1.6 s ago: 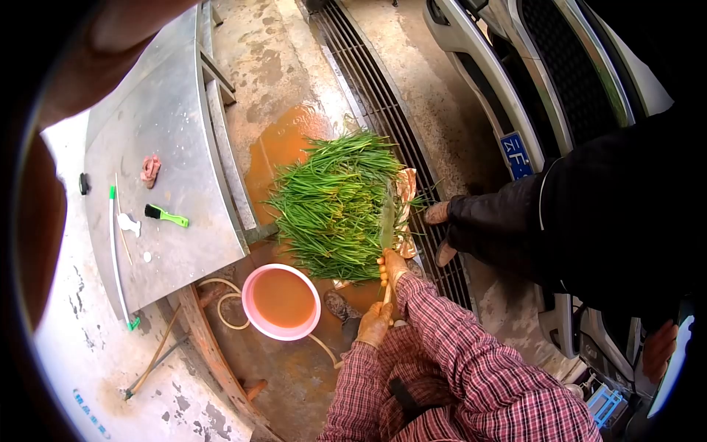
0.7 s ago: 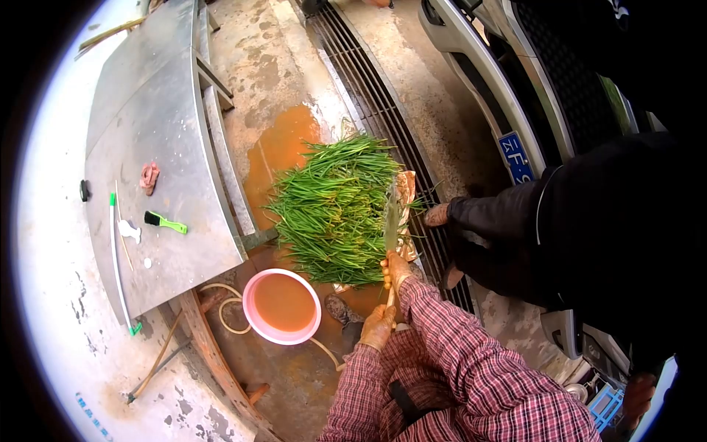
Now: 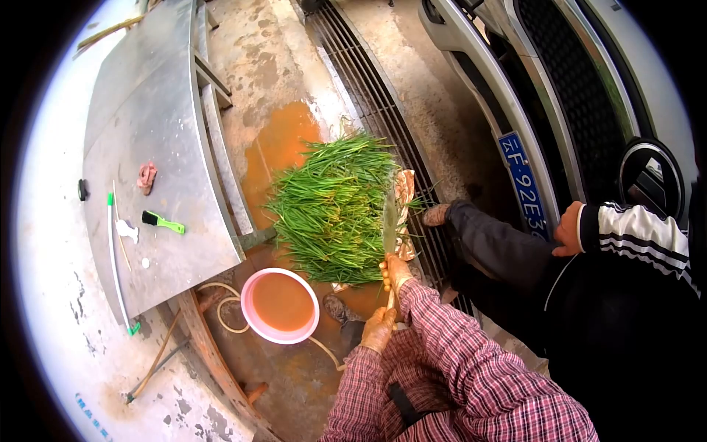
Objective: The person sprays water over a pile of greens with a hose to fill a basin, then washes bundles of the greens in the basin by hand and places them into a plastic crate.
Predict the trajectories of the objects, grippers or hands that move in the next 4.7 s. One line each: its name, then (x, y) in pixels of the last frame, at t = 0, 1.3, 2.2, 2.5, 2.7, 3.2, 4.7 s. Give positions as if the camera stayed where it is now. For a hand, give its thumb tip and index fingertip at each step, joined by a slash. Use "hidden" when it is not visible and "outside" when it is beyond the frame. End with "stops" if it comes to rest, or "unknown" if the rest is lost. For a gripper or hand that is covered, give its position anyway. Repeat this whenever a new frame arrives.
beige rubber hose: (391, 301) (387, 315) (334, 333) (321, 333) (326, 339) (340, 319) (349, 288)
left hand: (394, 309)/(395, 314) (390, 323)/(394, 328) (335, 343)/(342, 348) (321, 340)/(331, 345) (296, 302)/(308, 301) (321, 251)/(336, 252) (349, 292)/(357, 297)
right hand: (387, 252)/(382, 266) (377, 269)/(373, 283) (315, 285)/(315, 296) (307, 285)/(307, 297) (308, 288)/(305, 300) (326, 258)/(334, 266) (347, 257)/(341, 267)

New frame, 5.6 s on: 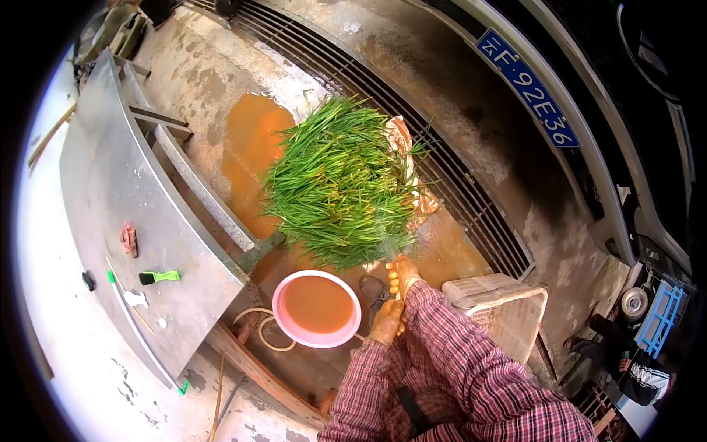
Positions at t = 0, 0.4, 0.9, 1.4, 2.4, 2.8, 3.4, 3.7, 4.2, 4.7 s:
beige rubber hose: (398, 296) (404, 307) (397, 330) (359, 377) (334, 355) (325, 345) (322, 314) (317, 313) (261, 306) (261, 306)
bundle of green chives: hidden hidden hidden hidden hidden hidden hidden hidden (322, 209) (318, 249)
left hand: (402, 301)/(406, 308) (409, 335)/(413, 335) (382, 372)/(379, 370) (339, 417)/(340, 417) (323, 395)/(321, 391) (312, 374)/(312, 372) (311, 327)/(308, 324) (311, 322)/(308, 318) (316, 268)/(317, 262) (324, 258)/(338, 243)
right hand: (401, 255)/(389, 266) (417, 256)/(403, 271) (390, 298)/(384, 305) (339, 362)/(338, 365) (352, 350)/(353, 350) (366, 327)/(368, 326) (341, 268)/(330, 250) (336, 223)/(318, 196) (335, 210)/(332, 202) (353, 269)/(354, 255)

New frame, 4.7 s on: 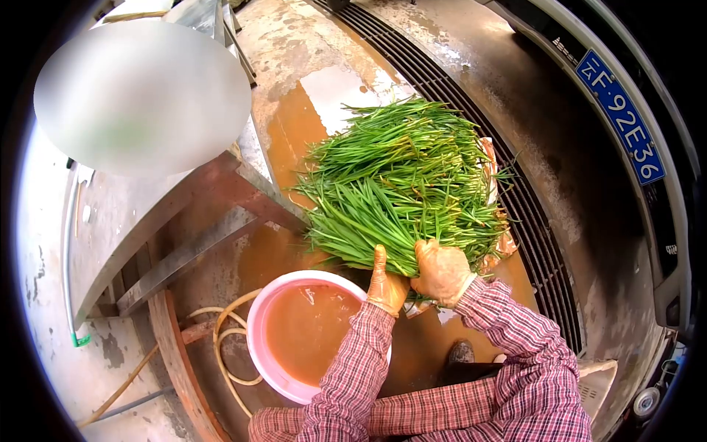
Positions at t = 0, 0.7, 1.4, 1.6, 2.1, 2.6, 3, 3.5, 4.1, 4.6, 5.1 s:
bundle of green chives: (370, 230) (380, 266) (395, 273) (390, 277) (364, 281) (297, 324) (336, 375) (336, 360) (332, 359) stops
left hand: (376, 246)/(400, 238) (398, 298)/(406, 286) (425, 318)/(415, 289) (416, 320)/(416, 294) (409, 332)/(400, 295) (308, 357)/(280, 340) (303, 372)/(332, 357) (328, 361)/(350, 349) (346, 365)/(346, 359) (355, 368)/(352, 360) (346, 373)/(345, 365)
right hand: (417, 280)/(427, 256) (397, 277)/(399, 276) (390, 324)/(421, 282) (393, 308)/(435, 270) (335, 322)/(346, 291) (288, 334)/(283, 314) (338, 399)/(324, 394) (360, 400)/(339, 394) (324, 322)/(333, 307) (285, 354)/(292, 333) (303, 318)/(311, 296)

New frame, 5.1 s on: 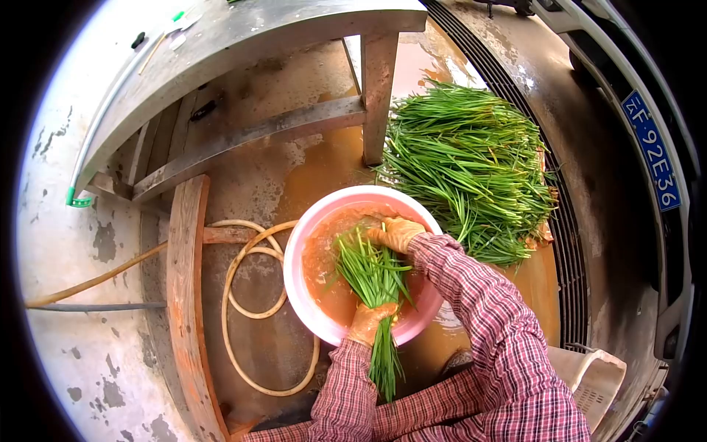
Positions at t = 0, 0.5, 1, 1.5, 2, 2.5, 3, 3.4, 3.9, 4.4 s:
left hand: (394, 306)/(393, 300) (373, 309)/(391, 291) (380, 312)/(404, 290) (395, 315)/(392, 294) (402, 319)/(400, 301) (384, 317)/(373, 303) (365, 321)/(346, 291) (356, 327)/(341, 293) (361, 325)/(342, 290) (352, 317)/(341, 296)
right hand: (367, 231)/(375, 217) (367, 221)/(353, 234) (354, 233)/(357, 224) (424, 146)/(422, 153) (395, 225)/(395, 218) (373, 243)/(378, 245) (360, 271)/(349, 239) (364, 234)/(368, 220) (370, 248)/(371, 238) (370, 240)/(375, 235)

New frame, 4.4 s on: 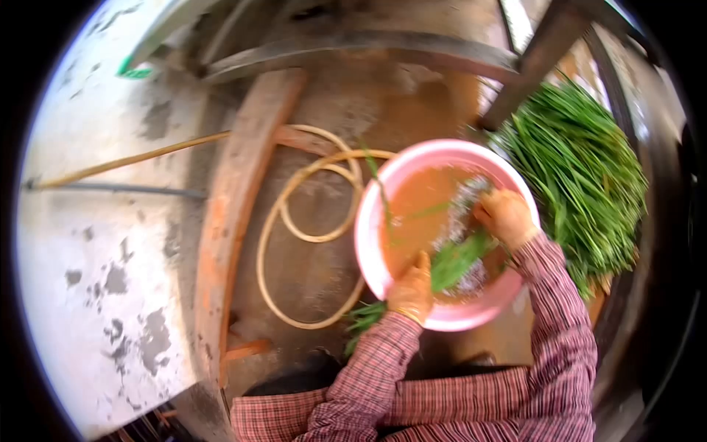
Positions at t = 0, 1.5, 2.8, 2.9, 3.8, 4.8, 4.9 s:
beige rubber hose: (313, 168) (313, 168) (313, 168) (313, 168) (313, 168) (352, 160) (353, 160)
bundle of green chives: (447, 267) (390, 255) (415, 272) (418, 270) (477, 258) (502, 268) (503, 269)
left hand: (422, 282)/(420, 256) (398, 287)/(394, 263) (413, 309)/(431, 295) (415, 307)/(427, 300) (488, 288)/(489, 277) (364, 180)/(359, 156) (363, 178)/(358, 157)
right hand: (480, 213)/(485, 209) (497, 242)/(497, 236) (473, 206)/(477, 197) (454, 201)/(460, 191) (551, 320)/(571, 276) (511, 281)/(514, 266) (510, 282)/(514, 266)

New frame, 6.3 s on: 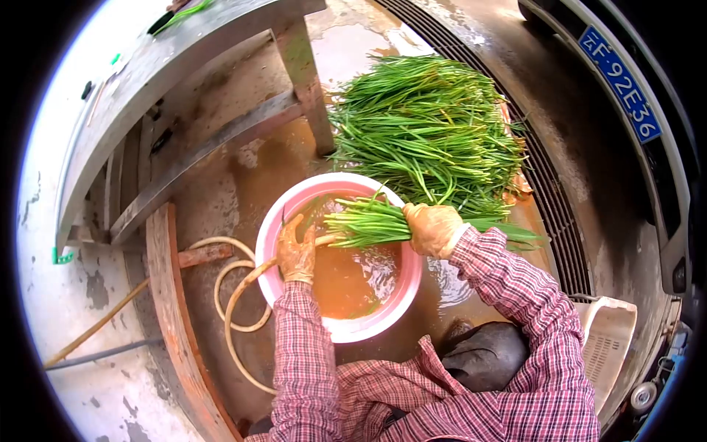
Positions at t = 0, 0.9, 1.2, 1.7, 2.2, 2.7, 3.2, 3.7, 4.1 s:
beige rubber hose: (271, 263) (241, 272) stops
bundle of green chives: (403, 224) (373, 268) (376, 275) (374, 279) (373, 274) (378, 277) (380, 275) (386, 279) (386, 278)
left hand: (313, 237)/(304, 221) (362, 257)/(370, 249) (367, 259)/(374, 254) (370, 268)/(381, 258) (366, 263)/(374, 252) (342, 251)/(359, 246) (380, 260)/(375, 251) (385, 264)/(382, 253) (382, 260)/(384, 251)
right hand: (416, 233)/(414, 215) (360, 269)/(372, 249) (326, 242)/(332, 208) (324, 184)/(330, 180) (363, 195)/(368, 160) (341, 229)/(357, 210) (337, 215)/(336, 221) (334, 222)/(339, 212) (361, 226)/(378, 208)

